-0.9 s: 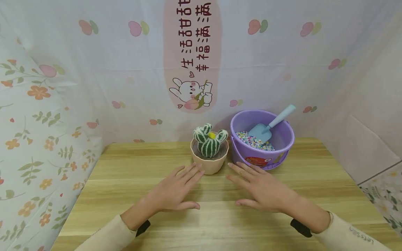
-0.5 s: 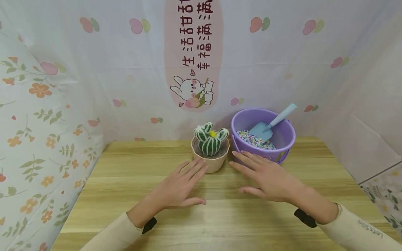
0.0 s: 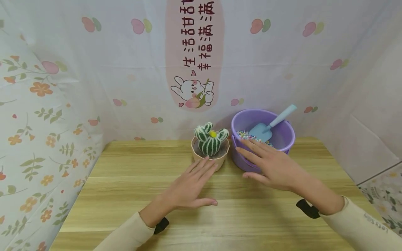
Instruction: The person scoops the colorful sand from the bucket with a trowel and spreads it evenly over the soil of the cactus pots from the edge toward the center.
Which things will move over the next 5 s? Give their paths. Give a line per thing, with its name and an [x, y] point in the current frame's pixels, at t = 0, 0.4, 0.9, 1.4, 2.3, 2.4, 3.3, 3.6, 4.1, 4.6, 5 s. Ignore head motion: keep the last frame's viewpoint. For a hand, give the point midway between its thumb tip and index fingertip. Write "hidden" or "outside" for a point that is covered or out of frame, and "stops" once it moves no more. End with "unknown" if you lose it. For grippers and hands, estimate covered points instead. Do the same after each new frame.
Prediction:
left hand: [219, 183] [229, 181] [241, 176] [245, 169] [246, 161] [246, 161] [247, 152] [247, 150] [248, 146] stops
right hand: [242, 163] [249, 147] [258, 132] [270, 120] [292, 111] [293, 110] [289, 106] [286, 104] [281, 103] [278, 105] [276, 105]

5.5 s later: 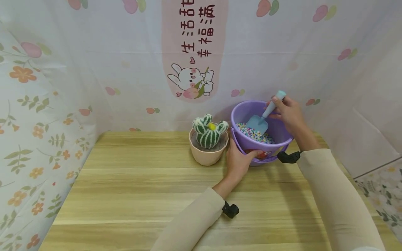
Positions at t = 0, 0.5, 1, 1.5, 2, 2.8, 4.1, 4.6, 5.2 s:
right hand: [274, 99] [269, 101] [269, 103] [271, 103] [271, 104] [273, 102] [283, 97] [284, 97] [288, 96]

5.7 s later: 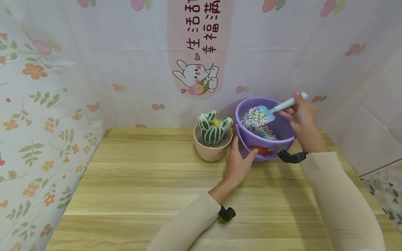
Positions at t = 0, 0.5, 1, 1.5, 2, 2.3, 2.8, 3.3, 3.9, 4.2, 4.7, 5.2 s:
light blue plastic trowel: [273, 112] [275, 115] [272, 117] [268, 120] [268, 123] [267, 126] [266, 128] [264, 131] [259, 133] [256, 135] [252, 136] [251, 137]
cactus in a peach pot: [213, 137] [213, 137] [213, 137] [213, 137] [213, 137] [213, 137] [213, 137] [212, 137] [208, 139] [206, 143] [206, 145] [206, 147]
left hand: [249, 141] [246, 143] [240, 146] [231, 147] [211, 139] [203, 135] [206, 136] [209, 135] [204, 139] [202, 142] unknown
right hand: [299, 93] [302, 96] [300, 97] [297, 102] [299, 106] [299, 109] [298, 114] [295, 117] [288, 121] [286, 122] [281, 122] [279, 123]

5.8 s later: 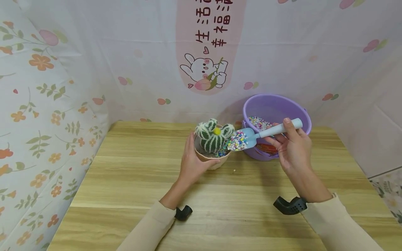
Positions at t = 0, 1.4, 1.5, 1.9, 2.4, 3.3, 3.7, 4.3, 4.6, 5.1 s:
light blue plastic trowel: [259, 135] [259, 135] [259, 135] [259, 134] [258, 133] [258, 131] [258, 130] [258, 129] stops
right hand: [289, 121] [288, 121] [288, 121] [287, 120] [286, 119] [285, 116] [284, 116] stops

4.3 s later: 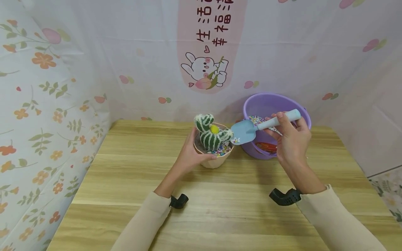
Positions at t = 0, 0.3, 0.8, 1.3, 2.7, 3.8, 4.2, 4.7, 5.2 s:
light blue plastic trowel: [258, 128] [258, 127] [257, 126] [255, 125] [251, 123] [271, 108] [277, 105] [287, 103] [295, 105]
right hand: [283, 114] [283, 113] [282, 113] [279, 113] [272, 114] [300, 95] [307, 91] [318, 89] [323, 90]

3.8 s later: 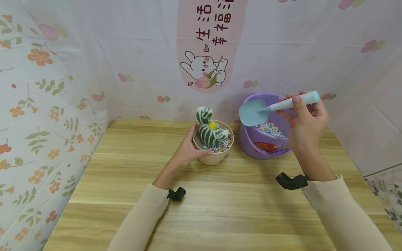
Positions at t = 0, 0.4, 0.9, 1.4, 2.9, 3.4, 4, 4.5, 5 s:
light blue plastic trowel: [271, 108] [276, 105] [286, 103] [294, 105] [295, 113] [291, 113] [285, 116] stops
right hand: [299, 95] [307, 91] [317, 89] [322, 91] [306, 97] [300, 98] [291, 101] [291, 100] [296, 97]

